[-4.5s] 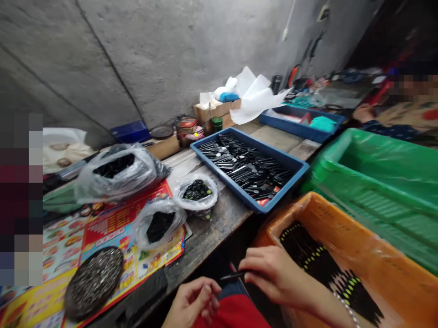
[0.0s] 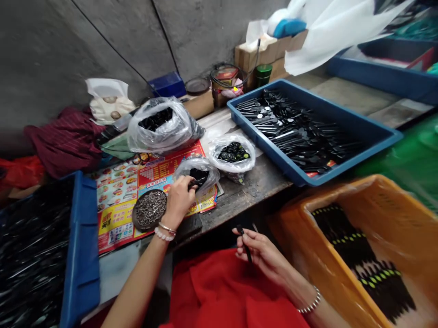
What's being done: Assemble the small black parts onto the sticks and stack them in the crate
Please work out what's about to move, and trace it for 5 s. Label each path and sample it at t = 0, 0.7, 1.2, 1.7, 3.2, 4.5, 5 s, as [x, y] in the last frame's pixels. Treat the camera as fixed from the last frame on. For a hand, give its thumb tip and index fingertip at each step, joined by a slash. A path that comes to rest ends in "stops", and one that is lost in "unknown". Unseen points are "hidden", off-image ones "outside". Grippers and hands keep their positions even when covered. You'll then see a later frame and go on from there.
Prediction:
black plastic stick: [245, 243] [248, 243] [246, 243] [240, 255] [245, 238] [252, 237] [253, 238]
black plastic stick: [193, 184] [188, 184] [201, 203] [229, 230] [229, 255] [221, 248] [232, 241]
left hand: [195, 187]/[197, 183] [191, 185]/[195, 178] [207, 205]/[213, 204] [225, 235]/[234, 234] [242, 255]/[243, 273] [232, 254]/[229, 251] [237, 253]/[239, 248]
right hand: [242, 238]/[235, 233] [244, 235]/[238, 230] [241, 237]/[236, 232] [233, 249]/[228, 243] [248, 224]/[245, 222] [248, 228]/[242, 234] [250, 228]/[244, 236]

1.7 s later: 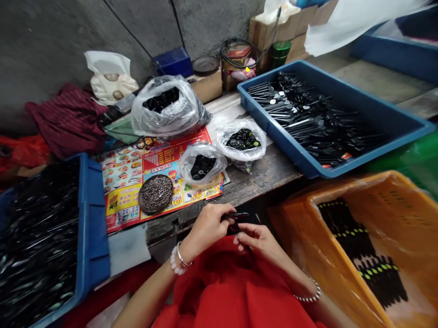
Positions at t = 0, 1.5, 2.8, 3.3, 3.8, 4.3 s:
black plastic stick: [244, 241] [250, 224] [258, 224] [258, 225] [251, 231] [248, 238]
black plastic stick: [234, 216] [233, 240] [225, 233] [235, 226] [239, 230] [230, 231]
left hand: [229, 221]/[238, 220] [246, 241]/[245, 256] [236, 238]/[233, 236] [240, 238]/[242, 233] [243, 242]/[248, 240] [238, 233]/[239, 233]
right hand: [237, 234]/[231, 229] [254, 212]/[250, 210] [254, 215]/[247, 221] [255, 215]/[249, 222] [248, 223]/[240, 224] [244, 227]/[237, 233]

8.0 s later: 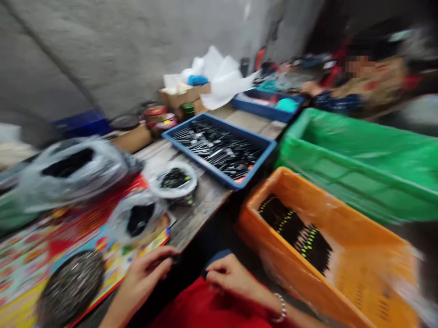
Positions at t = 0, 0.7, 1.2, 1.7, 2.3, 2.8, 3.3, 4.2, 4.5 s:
black plastic stick: [207, 274] [193, 282] [196, 280] [192, 282] [190, 296] [189, 301] [184, 305] [178, 307] [177, 299]
right hand: [205, 278]/[214, 293] [192, 283]/[200, 301] [196, 282]/[201, 300] [189, 283]/[193, 301] [190, 297]/[199, 314] [190, 303]/[198, 320] [183, 304]/[196, 322] [176, 310]/[187, 325] [176, 302]/[185, 318]

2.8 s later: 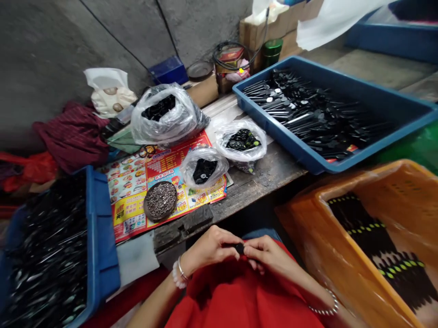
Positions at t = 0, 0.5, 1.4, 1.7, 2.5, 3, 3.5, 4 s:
black plastic stick: [240, 248] [235, 248] [228, 246] [228, 240] [242, 228] [242, 229] [239, 233] [239, 236]
left hand: [244, 256]/[247, 252] [239, 255]/[244, 245] [158, 205]/[163, 206] [154, 204]/[156, 206] [238, 231]/[236, 231] [237, 230]/[235, 230] [239, 236]/[238, 227] [236, 234]/[234, 230]
right hand: [241, 250]/[244, 264] [236, 248]/[242, 264] [228, 247]/[231, 260] [228, 242]/[231, 255] [242, 230]/[237, 236] [245, 235]/[237, 231] [241, 239]/[243, 255] [238, 239]/[240, 256]

